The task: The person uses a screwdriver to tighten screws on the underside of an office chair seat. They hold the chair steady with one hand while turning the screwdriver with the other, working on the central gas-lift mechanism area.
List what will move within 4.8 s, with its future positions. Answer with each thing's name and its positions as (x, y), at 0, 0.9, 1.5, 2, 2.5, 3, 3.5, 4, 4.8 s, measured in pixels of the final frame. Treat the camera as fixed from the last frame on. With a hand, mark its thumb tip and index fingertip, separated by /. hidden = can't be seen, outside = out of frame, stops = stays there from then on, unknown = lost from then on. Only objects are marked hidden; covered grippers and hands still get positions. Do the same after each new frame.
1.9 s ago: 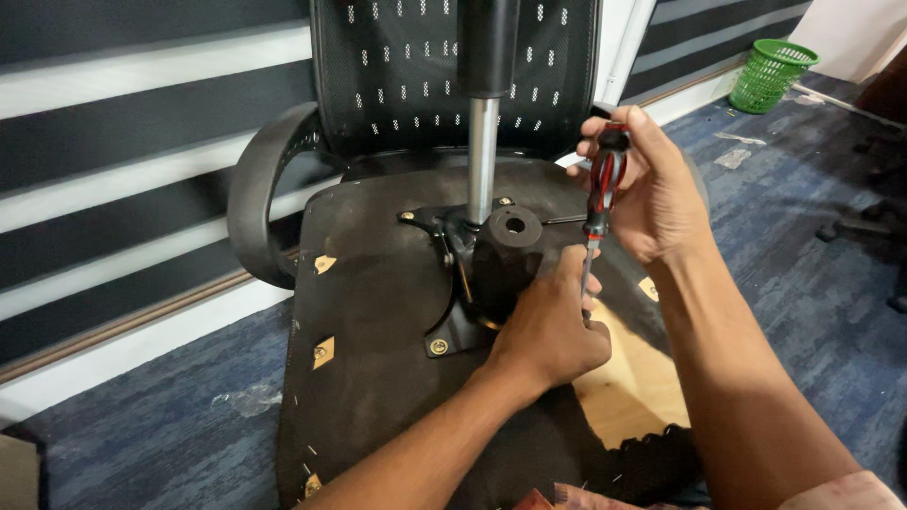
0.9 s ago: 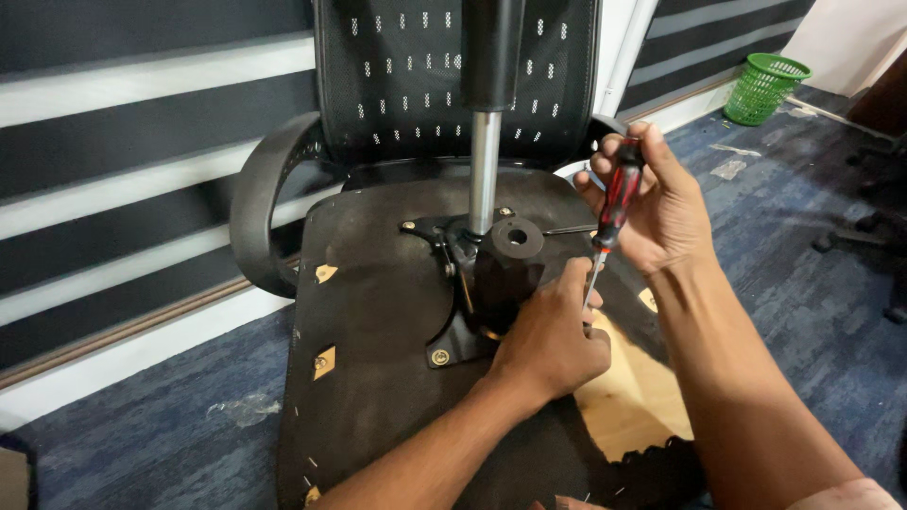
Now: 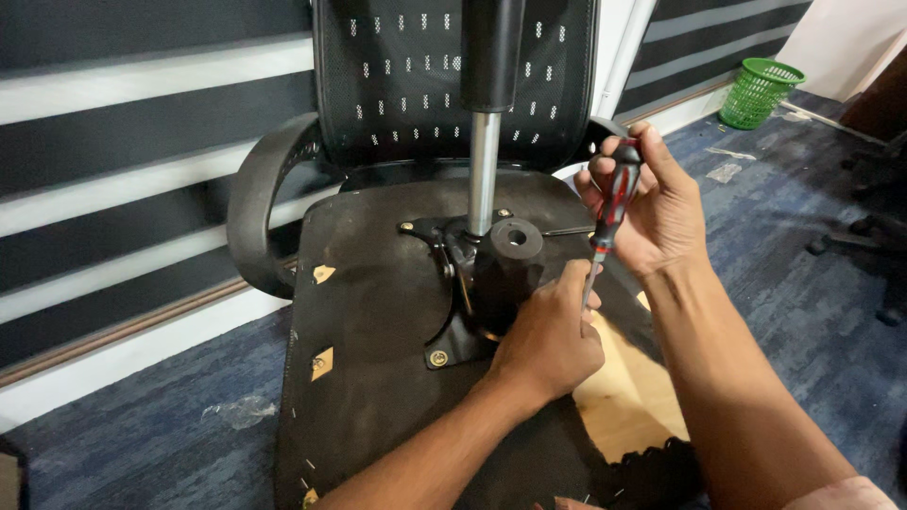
red and black screwdriver: (608, 222) (597, 215) (600, 217) (597, 212) (590, 214) (593, 217) stops
right hand: (657, 127)/(636, 132) (634, 126)/(611, 126) (643, 123)/(617, 128) (631, 129)/(611, 128) (620, 139)/(613, 126) (604, 139)/(605, 124) (616, 132)/(625, 122) (594, 142)/(602, 128) (601, 132)/(610, 130)

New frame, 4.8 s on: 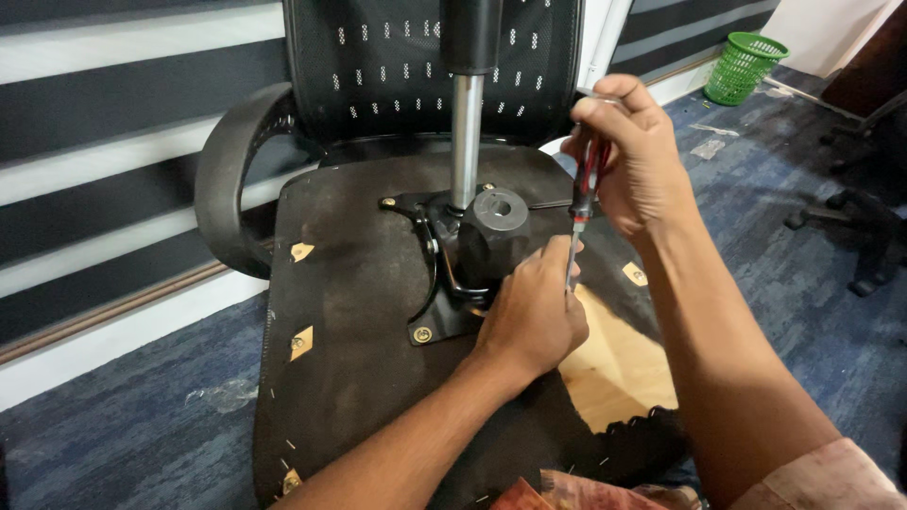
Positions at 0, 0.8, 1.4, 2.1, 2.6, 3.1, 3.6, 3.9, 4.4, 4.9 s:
right hand: (589, 98)/(598, 96) (599, 107)/(596, 101) (589, 98)/(596, 95) (605, 102)/(600, 101) (612, 100)/(599, 96) (617, 99)/(599, 98) (619, 102)/(610, 105) (594, 101)/(600, 104) stops

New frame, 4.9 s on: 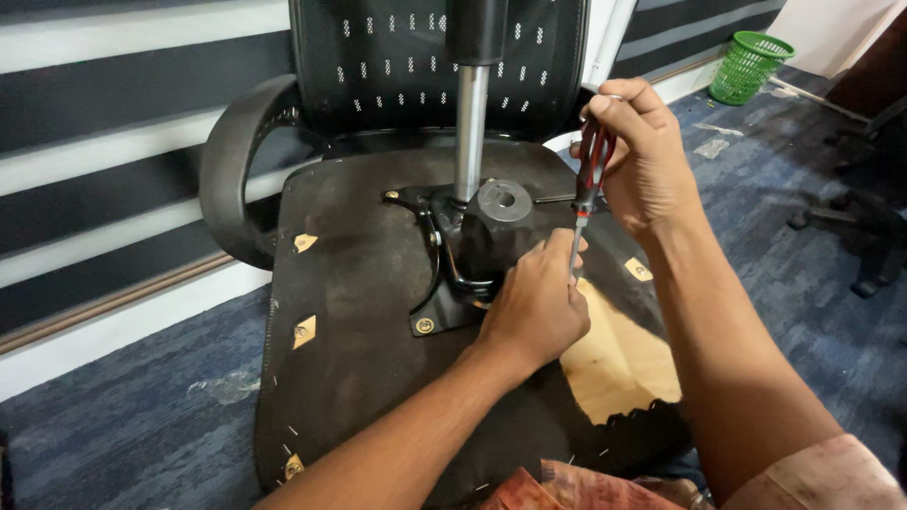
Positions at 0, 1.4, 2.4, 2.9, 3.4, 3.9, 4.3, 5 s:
right hand: (597, 96)/(601, 88) (596, 89)/(603, 91) (611, 95)/(621, 100) (623, 89)/(623, 101) (620, 98)/(613, 101) (608, 97)/(608, 98) (615, 98)/(604, 99) (597, 97)/(600, 91)

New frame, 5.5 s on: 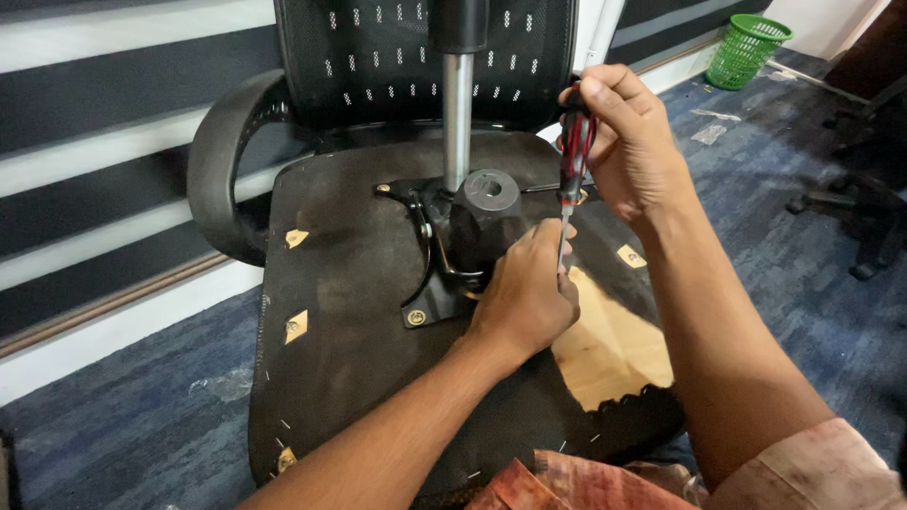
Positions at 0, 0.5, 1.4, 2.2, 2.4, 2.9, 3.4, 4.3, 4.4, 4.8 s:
right hand: (593, 82)/(585, 80) (599, 81)/(593, 78) (588, 82)/(577, 77) (613, 66)/(598, 80) (610, 79)/(596, 74) (626, 70)/(603, 76) (623, 74)/(599, 81) (603, 77)/(606, 79) (619, 75)/(605, 80) (601, 79)/(601, 75)

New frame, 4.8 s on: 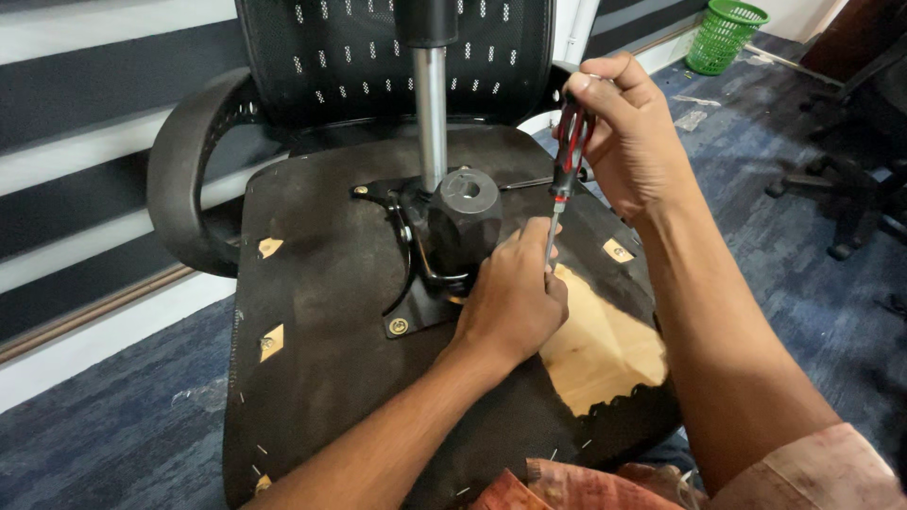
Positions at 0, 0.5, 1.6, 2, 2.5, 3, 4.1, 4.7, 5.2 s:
left hand: (545, 271)/(550, 232) (555, 272)/(545, 219) (560, 268)/(557, 281) (557, 279)/(559, 283) (555, 281)/(559, 280) (550, 282)/(559, 280) (550, 282)/(564, 270) (546, 276)/(563, 260) (551, 279)/(563, 271)
right hand: (586, 74)/(586, 69) (582, 80)/(589, 74) (609, 79)/(589, 71) (605, 69)/(587, 71) (598, 73)/(580, 70) (599, 73)/(584, 68) (598, 67)/(583, 70) (603, 70)/(584, 64) (584, 76)/(587, 61)

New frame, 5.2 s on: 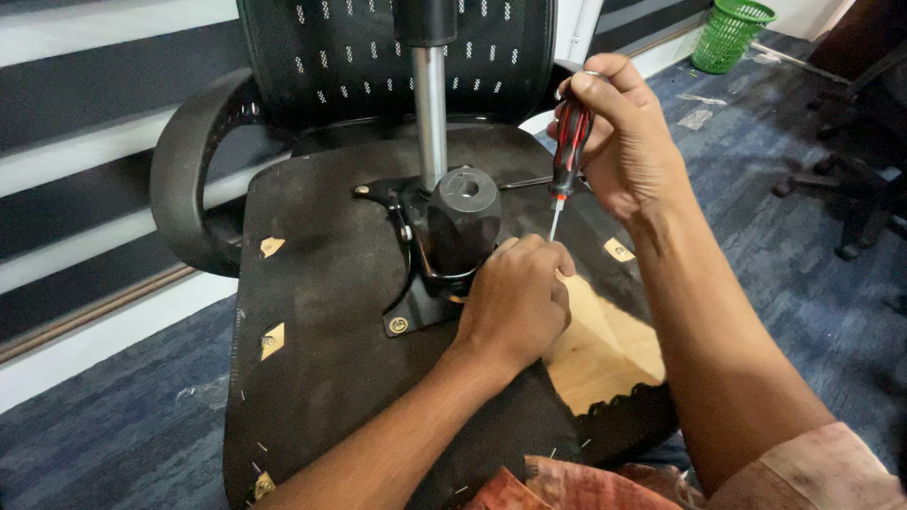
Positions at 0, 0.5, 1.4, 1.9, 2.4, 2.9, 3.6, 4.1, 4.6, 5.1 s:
right hand: (583, 74)/(587, 60) (589, 71)/(590, 69) (598, 66)/(587, 68) (605, 66)/(587, 67) (612, 68)/(590, 76) stops

